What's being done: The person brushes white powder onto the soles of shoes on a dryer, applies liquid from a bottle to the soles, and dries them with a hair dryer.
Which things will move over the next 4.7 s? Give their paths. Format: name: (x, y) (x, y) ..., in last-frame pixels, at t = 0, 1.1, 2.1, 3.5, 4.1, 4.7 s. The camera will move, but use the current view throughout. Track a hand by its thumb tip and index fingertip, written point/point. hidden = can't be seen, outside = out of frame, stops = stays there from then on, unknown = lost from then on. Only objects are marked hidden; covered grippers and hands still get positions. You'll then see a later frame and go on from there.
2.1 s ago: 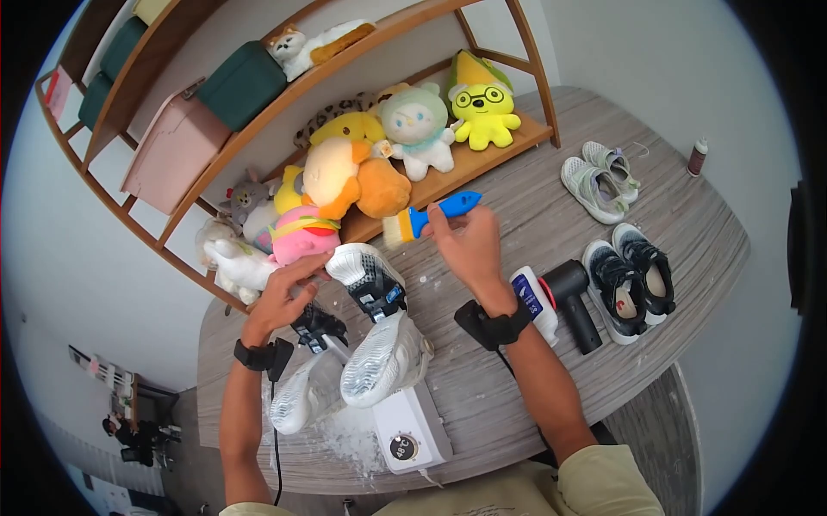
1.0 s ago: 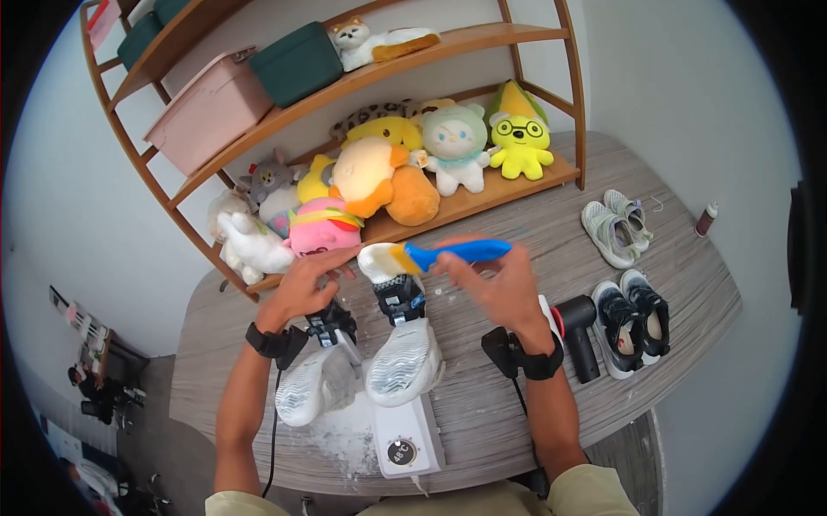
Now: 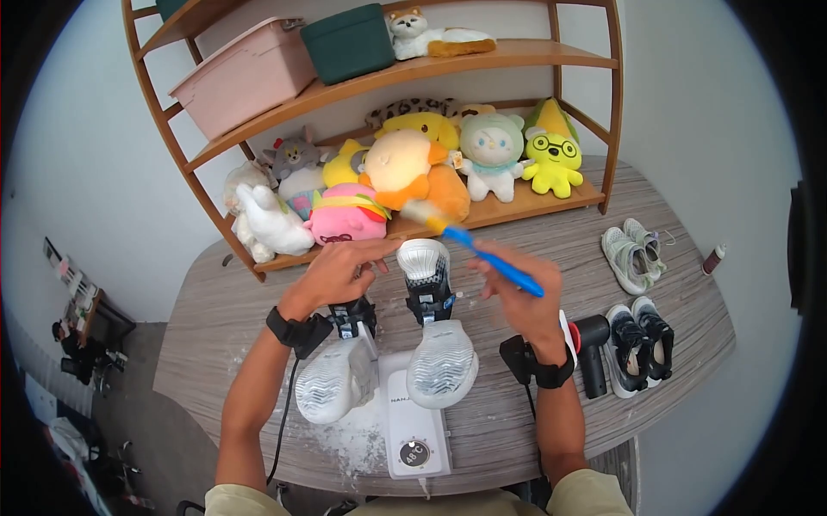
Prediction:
blue-handled paintbrush: (473, 245) (510, 255) (507, 246) (460, 274) (518, 235) (521, 235)
right hand: (479, 270)/(476, 247) (508, 247)/(513, 262) (512, 237)/(505, 255) (473, 278)/(467, 266) (526, 228)/(518, 233) (522, 232)/(516, 234)

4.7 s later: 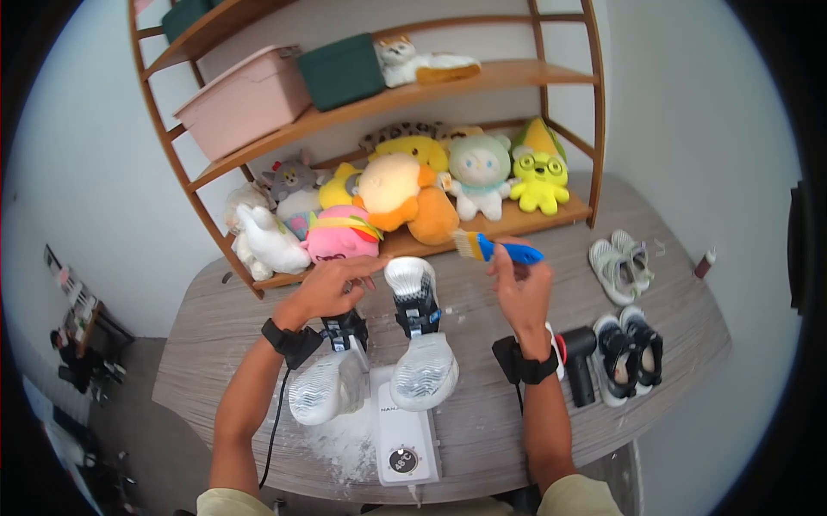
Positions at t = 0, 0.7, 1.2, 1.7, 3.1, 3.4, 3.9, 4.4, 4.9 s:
blue-handled paintbrush: (498, 250) (478, 278) (335, 458) (355, 468) (530, 341) (495, 333) (508, 332) (509, 327) (499, 343)
left hand: (353, 290)/(388, 258) (265, 358)/(273, 344) (283, 393)/(293, 381) (283, 397)/(295, 381) (365, 417)/(403, 391) (364, 417)/(406, 388) stops
right hand: (498, 248)/(494, 250) (505, 282)/(507, 272) (351, 483)/(356, 485) (357, 490)/(369, 494) (559, 325)/(544, 329) (518, 325)/(510, 329) (524, 327)/(516, 329) (532, 326)/(519, 328) (531, 330)/(519, 339)

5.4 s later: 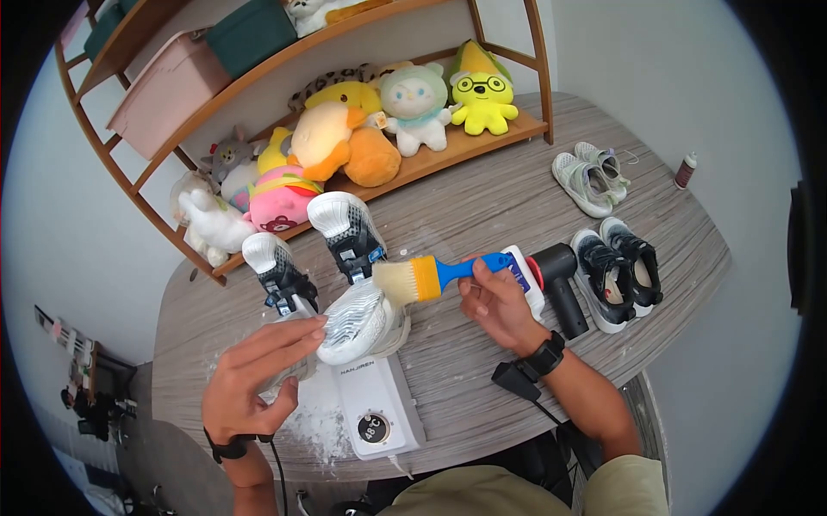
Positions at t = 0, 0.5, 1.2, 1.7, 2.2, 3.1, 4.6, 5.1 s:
blue-handled paintbrush: (443, 273) (449, 263) (451, 272) (455, 260) (449, 266) (475, 294) (390, 415) (393, 396)
left hand: (286, 387)/(321, 337) (284, 386)/(321, 337) (286, 387)/(322, 335) (287, 387)/(324, 334) (286, 387)/(324, 337) (274, 381)/(307, 343) (272, 366)/(298, 340) (276, 366)/(294, 333)
right hand: (482, 259)/(462, 270) (499, 259)/(476, 255) (492, 253)/(475, 262) (491, 248)/(477, 256) (482, 255)/(470, 260) (535, 300)/(517, 283) (416, 441)/(420, 433) (422, 437)/(445, 405)

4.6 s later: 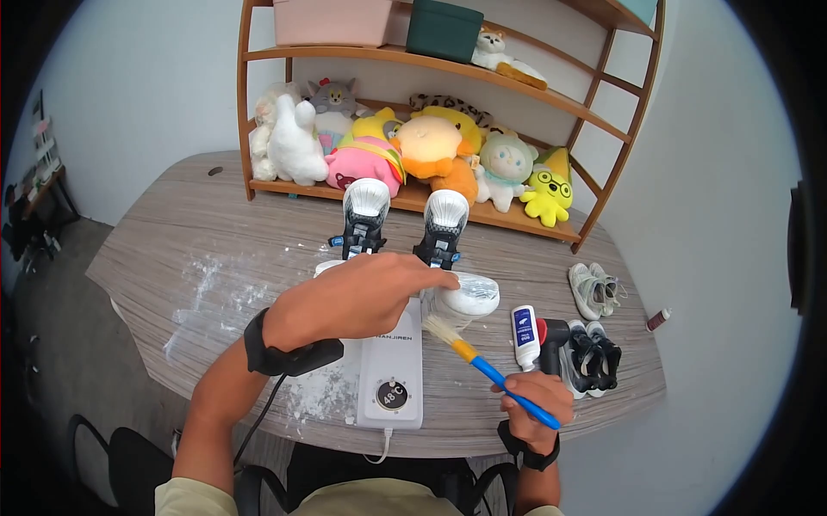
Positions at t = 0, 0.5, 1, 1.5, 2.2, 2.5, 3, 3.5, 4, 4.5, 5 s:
blue-handled paintbrush: (485, 368) (509, 348) (501, 347) (545, 358) (401, 351) (448, 359) (430, 320) (411, 305) (445, 329) (442, 330) (430, 366)
left hand: (400, 293)/(446, 282) (401, 296)/(450, 275) (400, 298)/(448, 264) (416, 286)/(454, 255) (293, 304)/(331, 275) (304, 300)/(330, 274) (303, 308)/(327, 275) (307, 310)/(328, 273) (311, 311)/(328, 273) (307, 310)/(329, 274) (304, 316)/(330, 274)
right hand: (500, 392)/(505, 386) (535, 376)/(544, 361) (526, 373)/(533, 354) (583, 359)/(576, 354) (419, 379)/(428, 364) (465, 380)/(470, 370) (431, 350)/(443, 327) (413, 337)/(414, 308) (459, 368)/(460, 338) (445, 371)/(459, 340) (440, 393)/(446, 371)

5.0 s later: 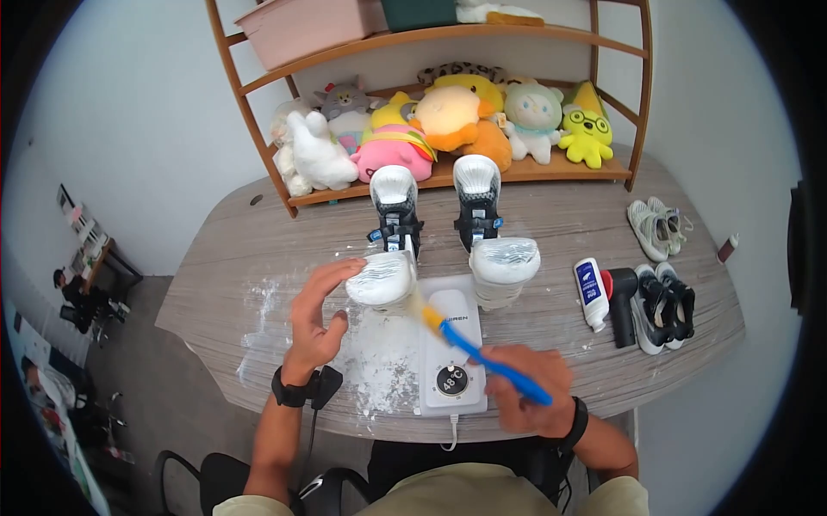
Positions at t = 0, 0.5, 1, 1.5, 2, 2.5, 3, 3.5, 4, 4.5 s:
blue-handled paintbrush: (469, 348) (391, 385) (247, 315) (308, 268) (326, 263) (328, 269) (309, 263) stops
left hand: (342, 317)/(356, 272) (390, 390)/(384, 364) (261, 313)/(250, 311) (313, 261)/(309, 259) (325, 252)/(324, 253) (331, 261)/(329, 262) (311, 260)/(307, 258) (315, 264)/(308, 263) stops
right hand: (484, 377)/(485, 352) (393, 391)/(390, 376) (393, 323)/(393, 279) (381, 302)/(380, 272) stops

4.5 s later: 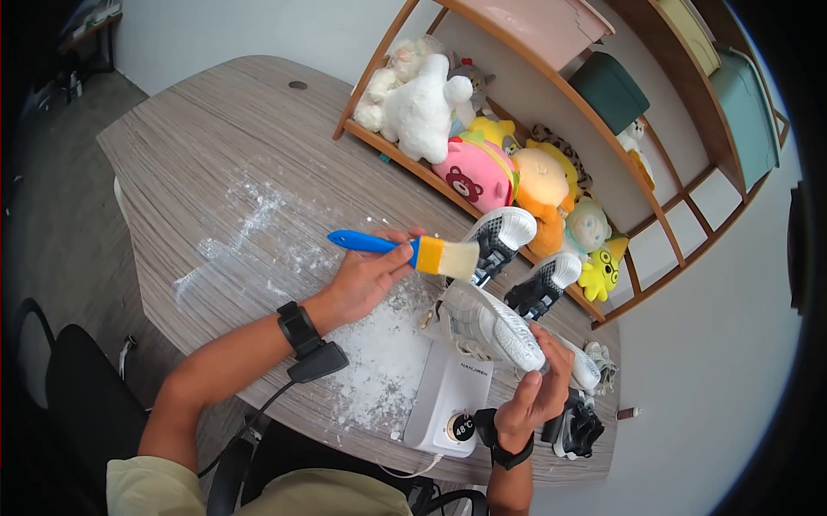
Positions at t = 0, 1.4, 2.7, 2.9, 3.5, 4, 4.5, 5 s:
blue-handled paintbrush: (404, 250) (395, 245) (427, 312) (428, 360) (515, 398) (450, 367) (437, 329) (547, 444)
left hand: (404, 251)/(407, 240) (398, 240)/(395, 233) (432, 327)/(438, 314) (428, 373)/(439, 363) (509, 403)/(530, 371) (464, 371)/(449, 303) (454, 341)/(417, 291) (536, 451)/(558, 431)
right hand: (532, 371)/(543, 339) (532, 368)/(543, 342) (538, 395)/(558, 357) (534, 399)/(565, 360) (525, 398)/(557, 370) (530, 402)/(558, 379) (538, 414)/(558, 398) (544, 453)/(565, 438)

